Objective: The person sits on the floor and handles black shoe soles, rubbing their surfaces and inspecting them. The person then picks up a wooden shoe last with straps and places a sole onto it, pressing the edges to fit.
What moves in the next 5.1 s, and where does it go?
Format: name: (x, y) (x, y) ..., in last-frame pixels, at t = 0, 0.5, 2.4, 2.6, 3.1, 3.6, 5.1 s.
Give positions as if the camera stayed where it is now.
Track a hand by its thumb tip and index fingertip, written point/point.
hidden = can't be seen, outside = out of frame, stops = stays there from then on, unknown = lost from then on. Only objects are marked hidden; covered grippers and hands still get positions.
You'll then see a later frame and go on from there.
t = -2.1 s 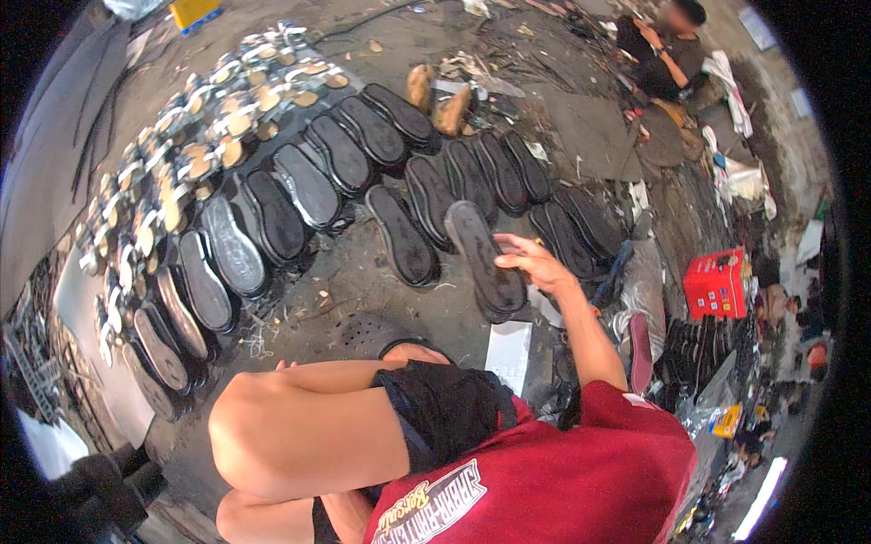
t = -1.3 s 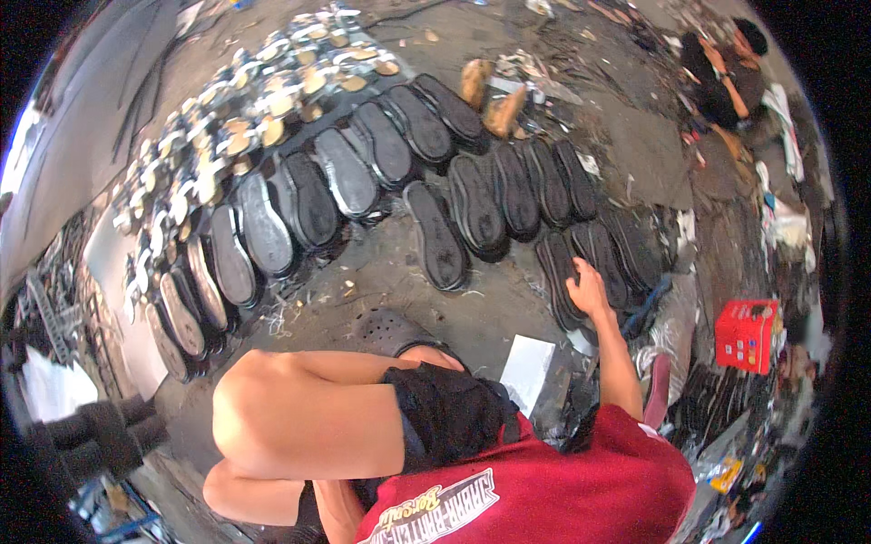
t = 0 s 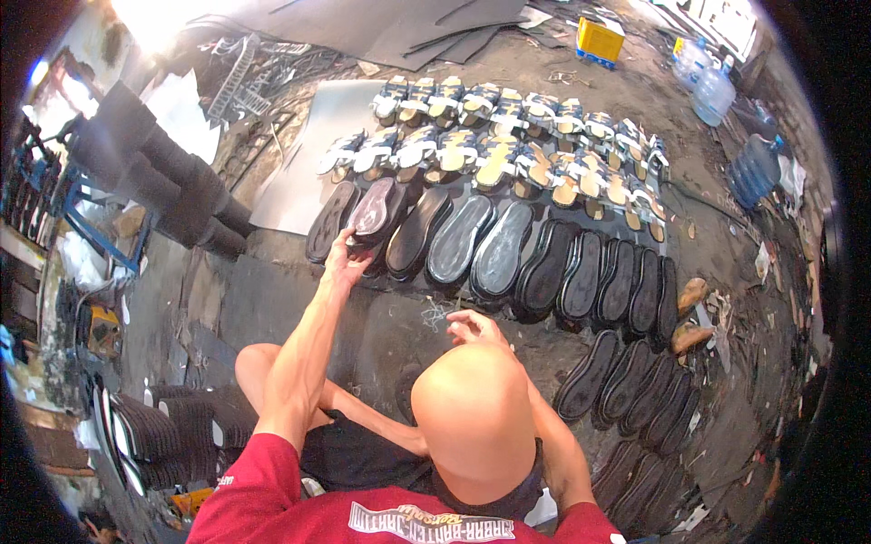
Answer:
pair of black soles: (377, 211) (496, 314) (586, 471) (586, 471) (586, 471) (586, 471) hidden
pair of black soles: (329, 222) (329, 222) (333, 210) (347, 220) (558, 364) (543, 466) hidden
left hand: (349, 226)/(356, 232) (468, 370)/(476, 363) (295, 217)/(300, 228) (329, 217)/(336, 223) (517, 411)/(524, 364) (497, 344)/(505, 340) (499, 349)/(509, 326)
right hand: (452, 325)/(449, 317) (504, 312)/(498, 299) (604, 459)/(615, 445) (564, 415)/(571, 403) (572, 366)/(574, 348) (553, 470)/(564, 458) (567, 359)/(557, 318)

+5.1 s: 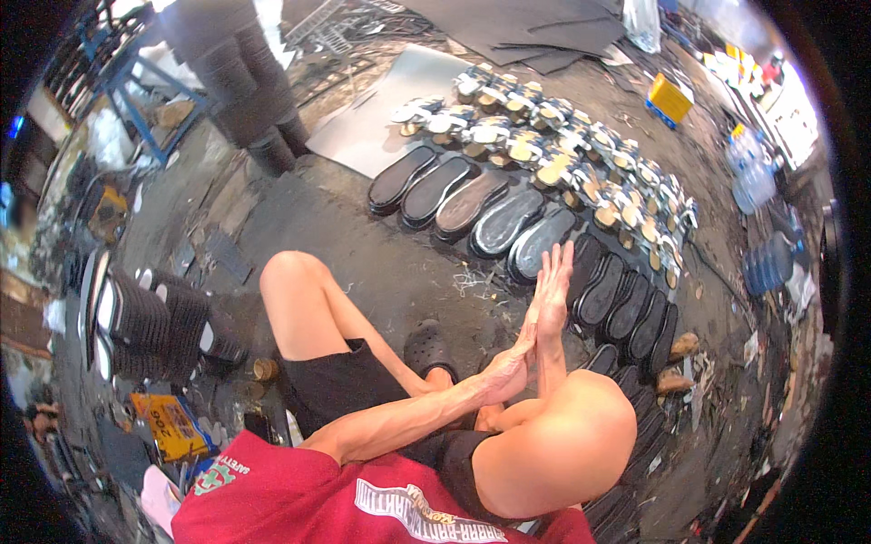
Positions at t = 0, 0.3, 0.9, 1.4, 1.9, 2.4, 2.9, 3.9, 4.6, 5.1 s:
left hand: (527, 322)/(533, 309) (508, 275)/(523, 279) (400, 231)/(396, 208) (273, 344)/(284, 373) (440, 265)/(407, 277) (496, 229)/(469, 233) (492, 265)/(472, 271) (360, 300)/(375, 310) (326, 261)/(347, 266) (338, 217)/(356, 228)
right hand: (590, 342)/(584, 310) (535, 293)/(542, 262) (504, 333)/(512, 300) (595, 385)/(596, 363) (568, 351)/(542, 309) (592, 253)/(563, 229) (606, 284)/(582, 237) (674, 353)/(669, 333) (572, 414)/(566, 411) (610, 384)/(605, 381)

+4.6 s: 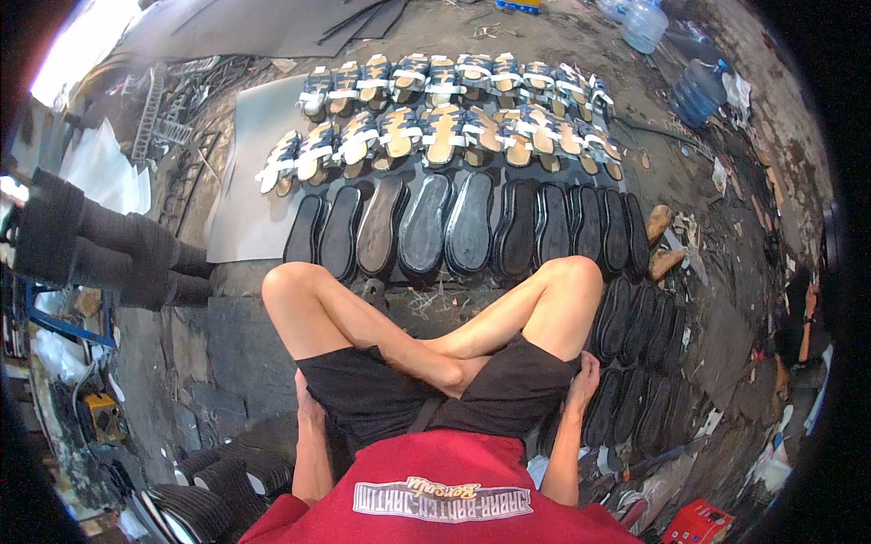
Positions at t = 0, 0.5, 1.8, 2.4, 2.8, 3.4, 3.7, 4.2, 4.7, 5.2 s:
sandal upper with blue and white straps: (279, 162) (279, 162) (279, 162) (278, 163) (259, 147) (309, 145) (445, 344) (496, 352) (502, 341) (499, 337)
black shoe sole: (303, 230) (303, 230) (303, 230) (303, 230) (303, 230) (303, 230) (303, 230) (303, 230) (288, 240) (286, 246)
left hand: (293, 364)/(312, 354) (273, 323)/(296, 317) (290, 315)/(317, 309) (266, 190)/(273, 191) (261, 195)/(262, 188) (262, 209)/(272, 189) (389, 285)/(407, 291) (304, 226)/(290, 222) (281, 247)/(282, 253) (283, 249)/(278, 254)
right hand: (585, 352)/(579, 350) (605, 321)/(599, 318) (499, 318)/(500, 321) (497, 318)/(508, 329) (496, 314)/(509, 332) (488, 311)/(492, 320) (499, 301)/(467, 312) (515, 313)/(485, 321) (523, 307)/(495, 314) (523, 307)/(494, 315)

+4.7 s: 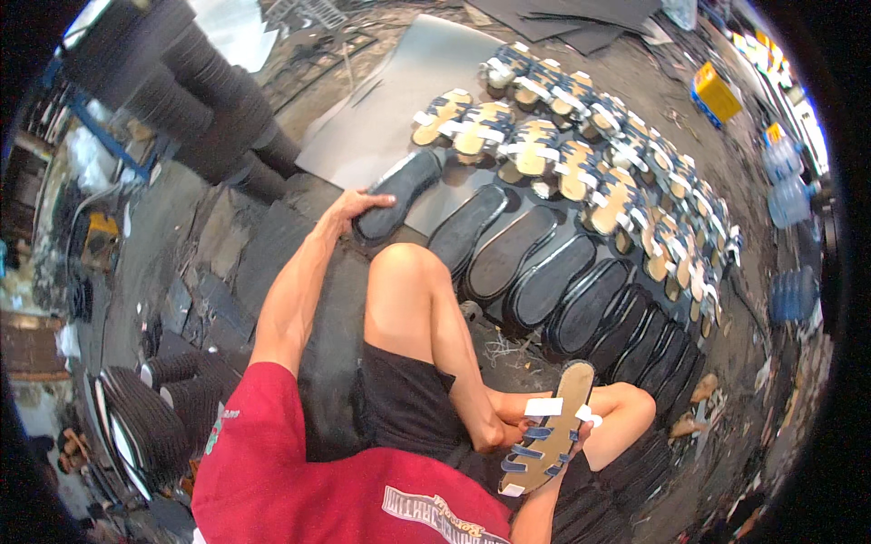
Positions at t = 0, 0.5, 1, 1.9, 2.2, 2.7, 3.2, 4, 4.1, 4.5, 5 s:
sandal upper with blue and white straps: (548, 428) (547, 422) (541, 423) (538, 419) stops
black shoe sole: (399, 194) (391, 197) (397, 191) (415, 197) (418, 204) (422, 197) (398, 179) (377, 182) (377, 182) (370, 176) (354, 154)
left hand: (390, 199)/(384, 202) (388, 200)/(377, 199) (402, 221)/(365, 185) (421, 225)/(383, 194) (409, 220)/(385, 202) (433, 230)/(392, 198) (400, 208)/(368, 183) (451, 269)/(441, 207) (450, 257)/(436, 203) (363, 208)/(347, 174) (364, 165)/(353, 146)
right hand: (583, 410)/(554, 398) (583, 410)/(553, 398) (581, 412)/(550, 399) (581, 410)/(549, 396) (583, 406)/(549, 392) (579, 406)/(543, 390) (566, 402)/(521, 394) (566, 402)/(522, 394) (567, 403)/(526, 393) (565, 401)/(525, 391) (572, 406)/(534, 392)

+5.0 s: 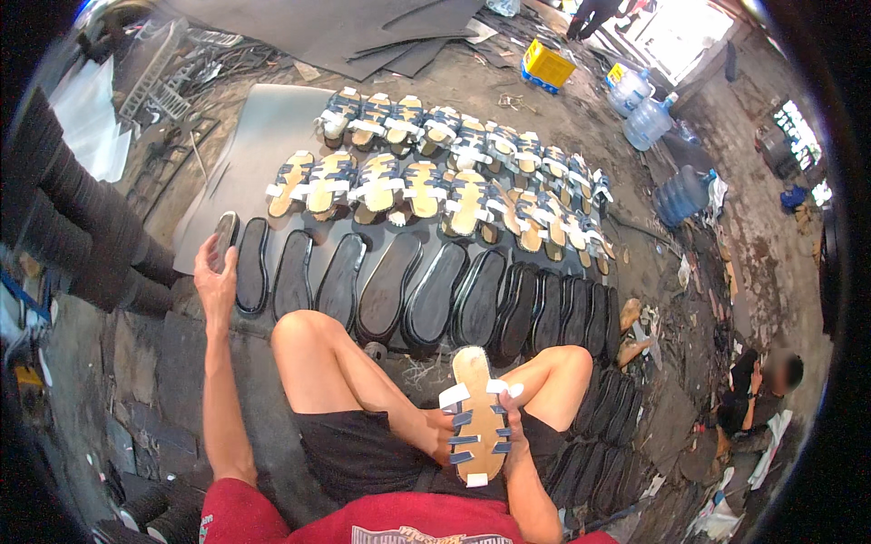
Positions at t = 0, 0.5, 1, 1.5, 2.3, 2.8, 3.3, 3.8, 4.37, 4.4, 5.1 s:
sandal upper with blue and white straps: (478, 415) (447, 404) (475, 451) (477, 466) (470, 472) (514, 441) (536, 395) (543, 415) (477, 468) (476, 467) (473, 462)
black shoe sole: (222, 245) (228, 266) stops
black shoe sole: (294, 275) (294, 275) (294, 275) (294, 275) (294, 275) (294, 275) (277, 272) (314, 373) (453, 451) stops
left hand: (233, 253)/(218, 237) (434, 334)/(443, 338) (477, 392)/(481, 391) (484, 406)/(490, 403) (470, 412)/(479, 411) (353, 255)/(346, 238) (289, 260)/(270, 243) (234, 307)/(265, 247) (425, 434)/(458, 355) (428, 438)/(460, 357) (438, 441)/(465, 353)
right hand: (507, 390)/(468, 395) (491, 364)/(424, 367) (512, 408)/(448, 411) (521, 453)/(441, 433) (483, 444)/(454, 430) (528, 409)/(488, 400) (578, 378)/(525, 360) (568, 407)/(548, 350) (471, 490)/(481, 447) (470, 490)/(480, 447) (467, 483)/(475, 439)

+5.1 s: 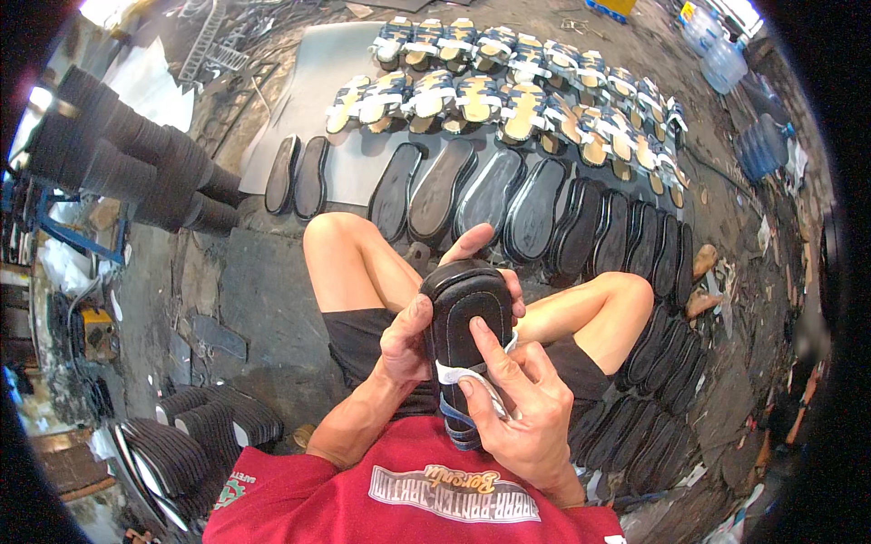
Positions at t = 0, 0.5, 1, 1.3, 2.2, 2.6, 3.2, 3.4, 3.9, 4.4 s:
sandal upper with blue and white straps: (471, 354) (471, 358) (483, 350) (484, 352) (502, 348) (499, 308) (530, 374) (534, 373) (532, 374) (526, 373)
black shoe sole: (449, 329) (449, 333) (471, 327) (471, 329) (500, 318) (504, 271) (505, 341) (512, 345) stops
left hand: (419, 304)/(484, 229) (410, 336)/(487, 240) (486, 326)/(484, 240) (476, 307)/(474, 264) (464, 313)/(479, 275) (374, 270)/(397, 240) (503, 275)/(540, 272) (527, 287)/(562, 283) (536, 292)/(573, 294) (530, 332)/(566, 304)
right hand: (468, 385)/(476, 323) (469, 390)/(474, 329) (484, 373)/(492, 316) (483, 376)/(485, 321) (479, 389)/(456, 348) (592, 351)/(611, 314) (568, 352)/(587, 308) (568, 348)/(590, 312) (568, 339)/(584, 315) (560, 345)/(584, 318)

